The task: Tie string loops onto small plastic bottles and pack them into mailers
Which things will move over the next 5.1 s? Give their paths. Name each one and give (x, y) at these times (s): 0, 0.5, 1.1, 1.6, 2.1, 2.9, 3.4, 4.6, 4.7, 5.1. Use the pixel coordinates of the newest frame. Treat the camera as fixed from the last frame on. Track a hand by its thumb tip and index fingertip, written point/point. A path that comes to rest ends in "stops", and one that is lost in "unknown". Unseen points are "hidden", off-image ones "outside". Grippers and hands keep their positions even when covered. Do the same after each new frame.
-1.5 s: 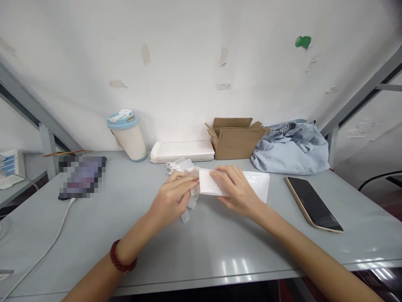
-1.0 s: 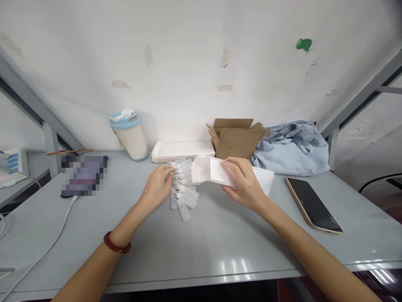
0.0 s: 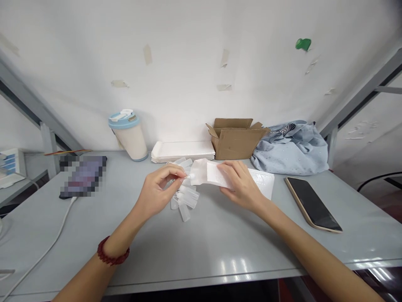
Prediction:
white bubble mailer: (234, 177) (230, 186) (225, 193) (222, 182) (226, 180) (245, 162) (236, 171) (243, 169) stops
white bubble mailer: (183, 148) (183, 148) (183, 148) (183, 148) (183, 148) (183, 148) hidden (187, 161) (194, 164) (202, 158)
left hand: (183, 179)/(185, 179) (191, 181)/(188, 172) (198, 197)/(190, 199) (200, 185)/(203, 182) (199, 187)/(202, 179) (213, 165)/(210, 170) unknown
right hand: (223, 184)/(217, 168) (219, 192)/(212, 178) (213, 203)/(204, 187) (225, 184)/(213, 167) (223, 185)/(210, 175) (217, 180)/(220, 165) (222, 181)/(214, 175) (218, 181)/(212, 176) (220, 182)/(211, 175) (233, 172)/(218, 163)

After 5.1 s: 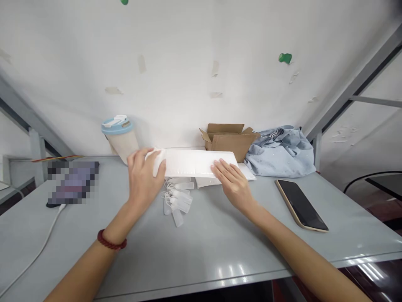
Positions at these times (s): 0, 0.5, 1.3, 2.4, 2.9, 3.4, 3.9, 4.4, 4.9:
white bubble mailer: (193, 163) (213, 170) (222, 189) (222, 185) (232, 182) (232, 184) (228, 185) (232, 181) (232, 181)
small plastic bottle with string loop: hidden hidden hidden hidden (179, 170) (183, 169) (196, 176) hidden hidden
left hand: (165, 162)/(165, 156) (179, 170)/(182, 169) (197, 190)/(187, 202) (183, 177)/(182, 183) (166, 172)/(172, 168) (171, 170)/(177, 165) (185, 182)/(200, 178) (166, 192)/(170, 190) (172, 190)/(168, 198)
right hand: (224, 176)/(210, 167) (216, 182)/(202, 174) (207, 202)/(198, 175) (212, 189)/(207, 173) (217, 183)/(211, 168) (217, 184)/(211, 169) (214, 188)/(207, 170) (217, 181)/(214, 164) (217, 181)/(214, 165)

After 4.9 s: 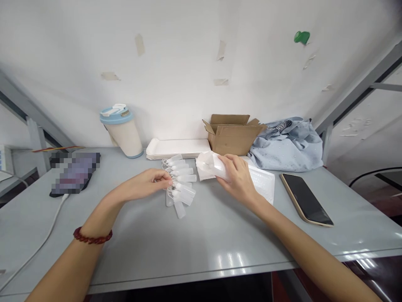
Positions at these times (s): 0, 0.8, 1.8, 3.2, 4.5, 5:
white bubble mailer: (236, 174) (229, 180) (234, 175) (229, 183) (229, 185) (234, 173)
small plastic bottle with string loop: (185, 190) (190, 174) hidden hidden hidden hidden
small plastic bottle with string loop: (184, 171) hidden (183, 172) (196, 179) hidden hidden
left hand: (174, 182)/(170, 190) (181, 168)/(179, 175) (176, 173)/(175, 175) (192, 179)/(193, 182) (189, 176)/(196, 178) (194, 176)/(197, 181)
right hand: (220, 174)/(217, 158) (215, 183)/(209, 166) (220, 177)/(215, 160) (213, 186)/(204, 170) (214, 183)/(203, 177) (219, 175)/(215, 170)

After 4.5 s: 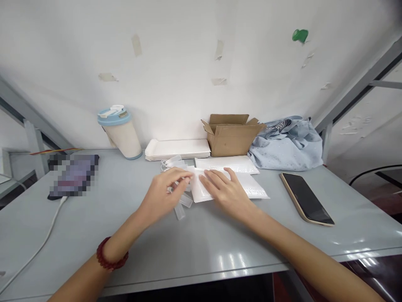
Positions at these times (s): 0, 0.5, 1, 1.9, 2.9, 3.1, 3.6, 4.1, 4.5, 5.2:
white bubble mailer: (229, 185) (236, 173) (232, 162) stops
white bubble mailer: (178, 148) (178, 148) (178, 148) (178, 146) (201, 157) (196, 163) (221, 185) (224, 180) (231, 174) (233, 175)
left hand: (188, 177)/(195, 179) (193, 177)/(196, 182) (205, 161)/(198, 152) (179, 152)/(180, 157) (169, 156)/(164, 150) (167, 156)/(168, 157) (197, 185)/(196, 184) unknown
right hand: (214, 184)/(202, 178) (218, 175)/(214, 171) (226, 170)/(222, 167) (218, 173)/(219, 171) (224, 174)/(218, 180) (223, 175)/(216, 180) (207, 201)/(203, 173) (217, 185)/(207, 174) (222, 180)/(214, 166) (222, 180)/(212, 168)

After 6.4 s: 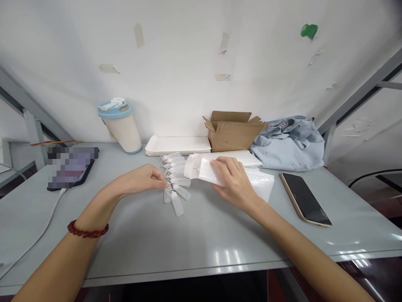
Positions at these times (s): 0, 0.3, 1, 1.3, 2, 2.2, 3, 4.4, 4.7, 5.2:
white bubble mailer: (230, 174) (230, 174) (230, 174) (230, 174) (228, 186) (226, 180) (232, 173) (227, 186) (223, 180) (219, 181)
small plastic bottle with string loop: (178, 206) (177, 207) (178, 162) (182, 167) hidden hidden hidden hidden hidden hidden
left hand: (169, 186)/(164, 193) (168, 188)/(163, 195) (167, 159)/(164, 165) (176, 163)/(172, 170) (184, 189)/(177, 201) (176, 175)/(177, 181) (161, 162)/(159, 167) (185, 191)/(177, 201) (182, 167)/(178, 165) (191, 172)/(186, 181)
right hand: (218, 180)/(210, 165) (219, 179)/(211, 165) (218, 181)/(210, 166) (219, 180)/(212, 165) (211, 187)/(202, 174) (215, 184)/(206, 169) (219, 177)/(213, 162) (212, 189)/(200, 174) (215, 185)/(206, 168) (213, 183)/(204, 167)

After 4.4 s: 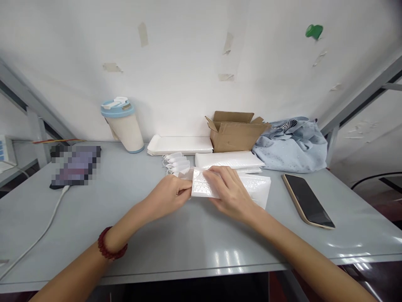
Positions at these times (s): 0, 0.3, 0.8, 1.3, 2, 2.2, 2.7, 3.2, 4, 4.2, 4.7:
white bubble mailer: (229, 186) (226, 180) (222, 182) (217, 185) (222, 182) (227, 184) (231, 179) (232, 154) stops
left hand: (187, 191)/(179, 201) (184, 167)/(180, 165) (193, 172)/(188, 181) (198, 191)/(202, 177) (187, 164)/(192, 171) (187, 169)/(196, 169) (193, 178)/(197, 183) (207, 148)/(198, 159) (181, 150)/(181, 149) (183, 150)/(183, 152) (180, 141)/(179, 146)
right hand: (214, 189)/(202, 174) (217, 186)/(208, 169) (215, 183)/(206, 167) (214, 186)/(200, 173) (217, 181)/(204, 171) (219, 181)/(205, 173) (216, 181)/(210, 173) (229, 164)/(218, 158) (238, 163)/(226, 165) (237, 163)/(227, 165) (224, 165)/(224, 163)

